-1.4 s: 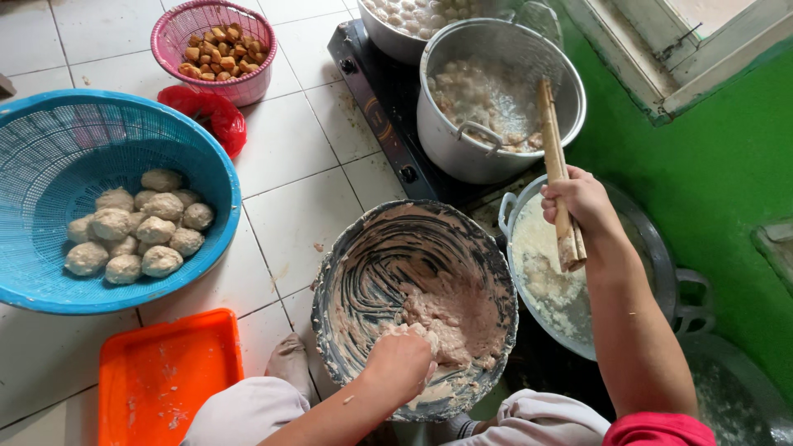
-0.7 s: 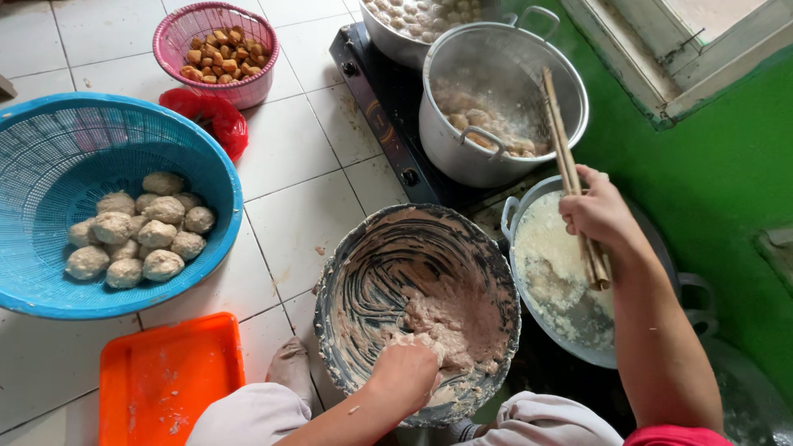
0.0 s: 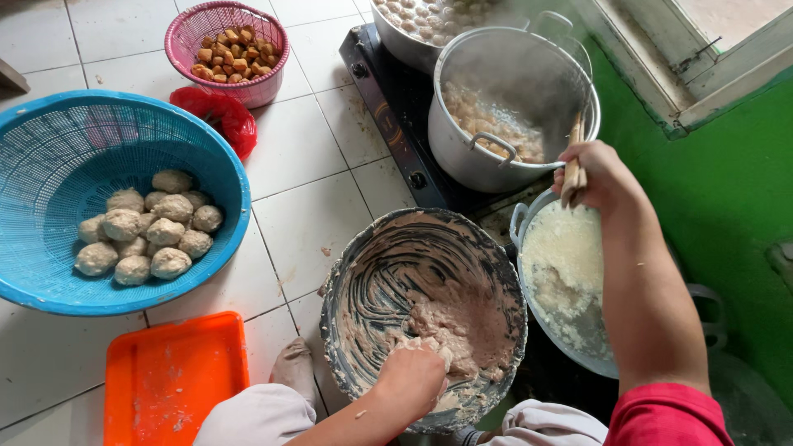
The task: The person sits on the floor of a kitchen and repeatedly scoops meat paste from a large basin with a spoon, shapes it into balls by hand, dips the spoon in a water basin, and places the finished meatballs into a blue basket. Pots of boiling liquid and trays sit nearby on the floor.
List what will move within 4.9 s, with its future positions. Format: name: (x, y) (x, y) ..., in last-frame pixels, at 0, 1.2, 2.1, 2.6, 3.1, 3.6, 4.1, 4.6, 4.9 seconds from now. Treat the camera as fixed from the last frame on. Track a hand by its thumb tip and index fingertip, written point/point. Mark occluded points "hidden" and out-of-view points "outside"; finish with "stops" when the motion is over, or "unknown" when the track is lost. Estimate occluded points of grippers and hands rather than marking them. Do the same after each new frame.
wire skimmer with bamboo handle: (577, 134) (556, 139) (485, 118) (231, 170) (156, 158) (527, 80) (563, 110) (574, 136) (548, 141)
left hand: (442, 383)/(425, 375) (440, 374)/(427, 367) (455, 370)/(458, 364) (471, 354)/(471, 351) (462, 365)/(464, 364) (433, 386)/(435, 382) (424, 387)/(425, 380) (422, 387)/(421, 381) (425, 384)/(422, 374)
right hand: (568, 156)/(564, 158) (609, 156)/(559, 149) (569, 168)/(515, 162) (281, 221)/(269, 209) (276, 261)/(246, 201) (517, 183)/(537, 119) (548, 192)/(571, 152) (560, 141)/(560, 147) (567, 117)/(563, 129)

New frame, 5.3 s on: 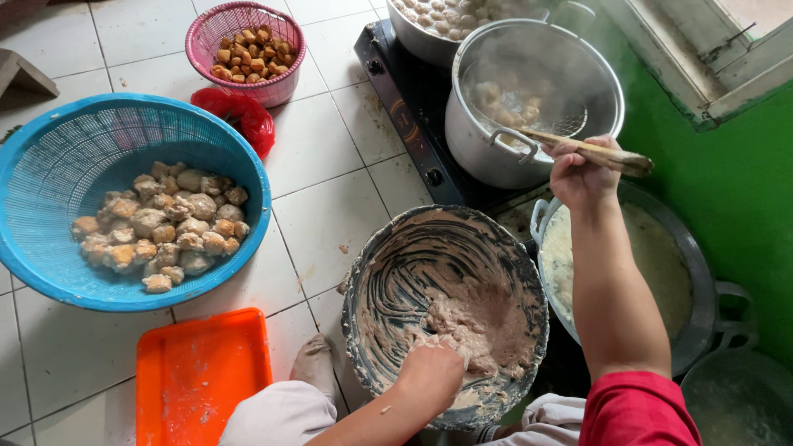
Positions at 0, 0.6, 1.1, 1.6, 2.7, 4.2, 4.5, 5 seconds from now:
wire skimmer with bamboo handle: (555, 140) (516, 109) (234, 190) (441, 131) outside outside stops
left hand: (443, 379)/(441, 369) (467, 368)/(466, 369) (473, 364)/(474, 354) (440, 372)/(435, 368) (404, 363)/(410, 337) (382, 286)/(382, 290) (399, 296)/(403, 297) (418, 340)/(410, 350)
right hand: (591, 134)/(548, 140) (583, 167)/(531, 157) (291, 267)/(282, 229) (528, 348)/(524, 256) outside outside outside outside

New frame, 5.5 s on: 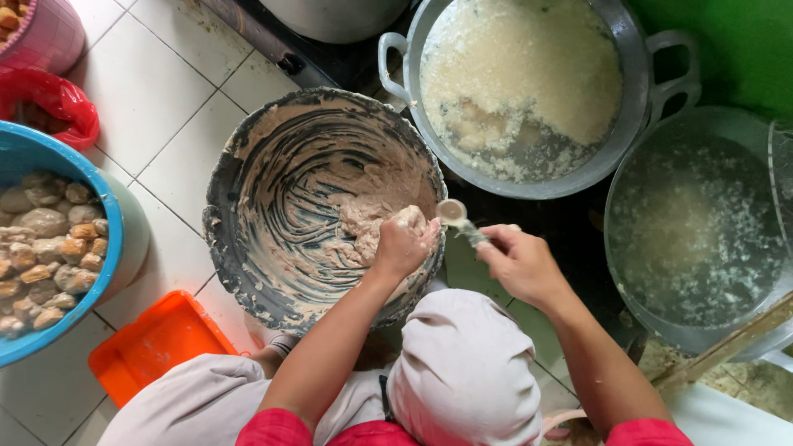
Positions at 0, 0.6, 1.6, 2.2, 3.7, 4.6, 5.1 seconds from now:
small round scoop spoon: (462, 222) (430, 234) (473, 197) (480, 201) (441, 223) (518, 158) (437, 229)
left hand: (433, 224)/(421, 226) (397, 221)/(390, 216) (420, 246)/(405, 249) (432, 217)/(419, 225) (433, 218)/(428, 215) (424, 221)/(419, 234) (432, 227)/(425, 223)
right hand: (483, 245)/(480, 233) (454, 251)/(447, 233) (493, 217)/(489, 206) (499, 216)/(499, 208) (463, 239)/(457, 223) (519, 184)/(525, 170) (457, 245)/(452, 232)

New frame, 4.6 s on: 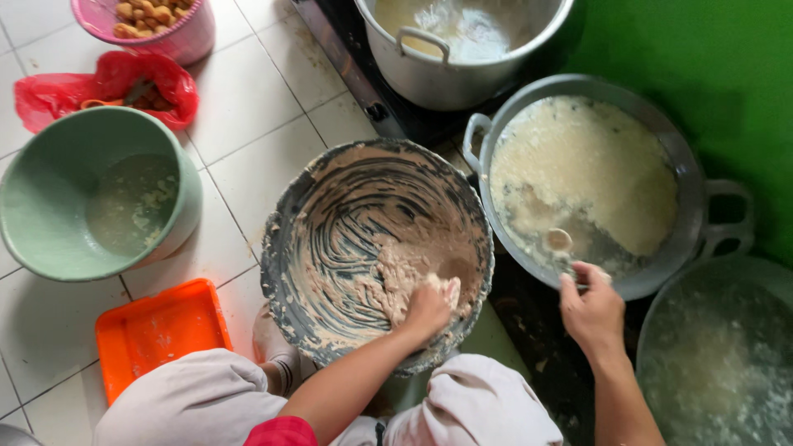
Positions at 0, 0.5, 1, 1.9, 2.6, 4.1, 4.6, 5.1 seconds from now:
small round scoop spoon: (565, 253) (474, 297) (575, 260) (479, 294) (569, 249) hidden hidden hidden
left hand: (456, 285)/(447, 296) (466, 293)/(460, 287) (422, 287)/(427, 293) (470, 290)/(460, 285) (424, 296)/(430, 289) (420, 287)/(409, 276) (418, 294)/(400, 284) (423, 299)/(397, 292)
right hand: (561, 278)/(569, 266) (490, 318)/(487, 304) (579, 282)/(591, 266) (494, 316)/(493, 299) (573, 267)/(582, 255) unknown

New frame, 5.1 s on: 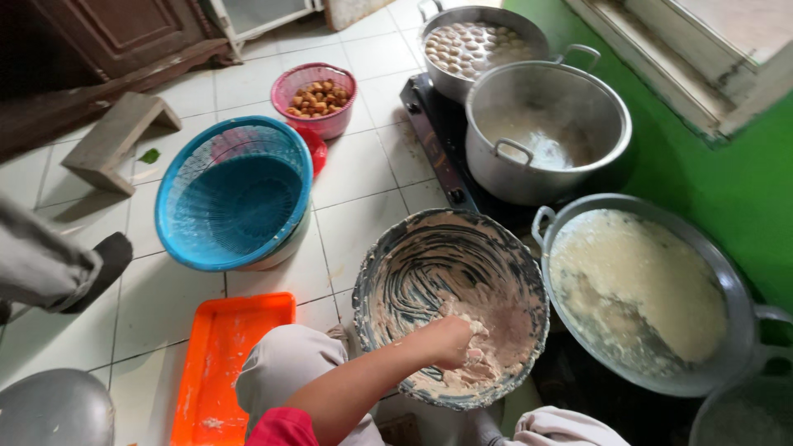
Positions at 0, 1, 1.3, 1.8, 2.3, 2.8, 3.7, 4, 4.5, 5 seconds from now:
left hand: (478, 357)/(454, 347) (478, 307)/(481, 292) (425, 222)/(472, 221) (445, 240)/(507, 233) (463, 260)/(530, 263) (478, 273)/(525, 298) (510, 327)/(504, 305) (505, 306)/(511, 310) (502, 283)/(507, 285) (405, 279)/(404, 288)
right hand: (628, 406)/(659, 395) (487, 302)/(495, 269) (471, 302)/(471, 325) (481, 290)/(464, 291) (495, 277)/(493, 279) (514, 272)/(512, 290) (516, 293)/(510, 292) (499, 311)/(492, 289) (506, 328)/(505, 276) (529, 370)/(538, 353)

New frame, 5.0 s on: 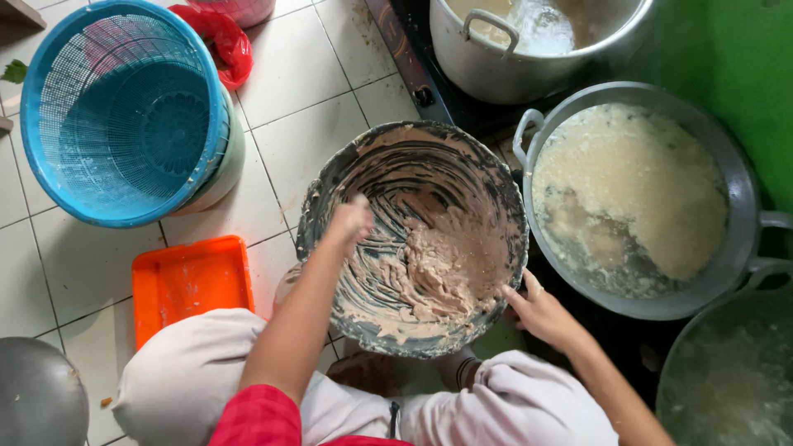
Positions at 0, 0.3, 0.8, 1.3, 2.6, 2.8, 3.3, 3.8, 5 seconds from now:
large black basin of meat paste: (413, 239) (410, 248) (406, 253) (402, 249) (405, 247) (402, 249) (396, 251) (399, 247) (404, 247)
left hand: (367, 200)/(369, 208) (353, 128)/(365, 147) (478, 196)/(475, 194) (385, 159)/(398, 159) (421, 311)/(414, 316) (375, 220)/(363, 216) (472, 247)/(467, 229) (467, 265)/(459, 228) (376, 178)/(435, 161)
right hand: (505, 289)/(516, 268) (502, 297)/(512, 267) (497, 305)/(508, 278) (495, 304)/(512, 270) (508, 285)/(508, 267) (505, 285)/(507, 266) (502, 290)/(508, 271) (503, 282)/(505, 263) (436, 271)/(446, 274)

